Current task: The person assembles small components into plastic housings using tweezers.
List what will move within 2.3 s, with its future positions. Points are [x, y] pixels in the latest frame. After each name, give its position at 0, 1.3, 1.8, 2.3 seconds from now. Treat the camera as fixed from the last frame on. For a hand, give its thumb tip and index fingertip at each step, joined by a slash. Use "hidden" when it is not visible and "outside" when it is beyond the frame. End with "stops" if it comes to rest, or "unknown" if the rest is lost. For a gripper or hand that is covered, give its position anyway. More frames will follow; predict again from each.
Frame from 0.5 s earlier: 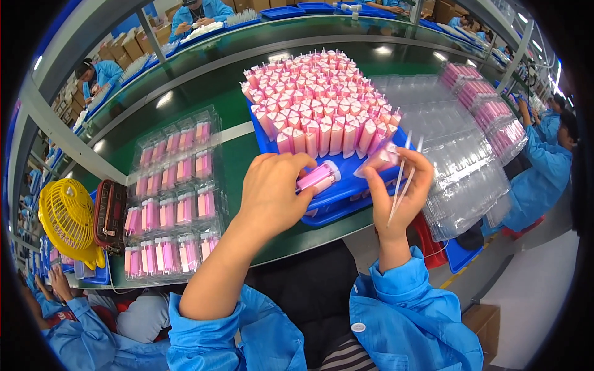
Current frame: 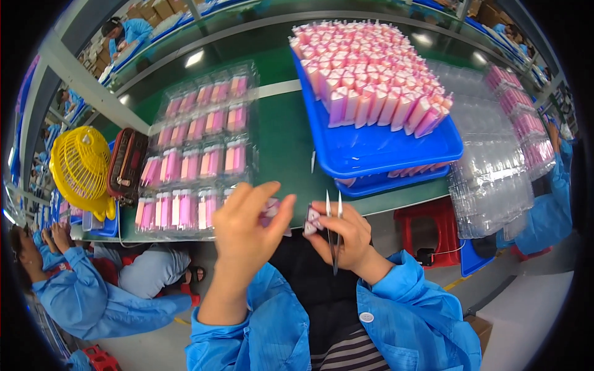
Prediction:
pink cartridge cluster with white end cap: [269, 210] [303, 211] [321, 219] [307, 240]
white-tipped metal tweezers: [334, 234] [335, 231] [359, 237] [355, 245]
left hand: [291, 198]/[276, 190] [319, 213]/[304, 195] [297, 226]/[295, 209] [325, 232]/[311, 223]
right hand: [305, 233]/[323, 216] [314, 224]/[322, 211] [324, 246]/[343, 216] [331, 248]/[331, 224]

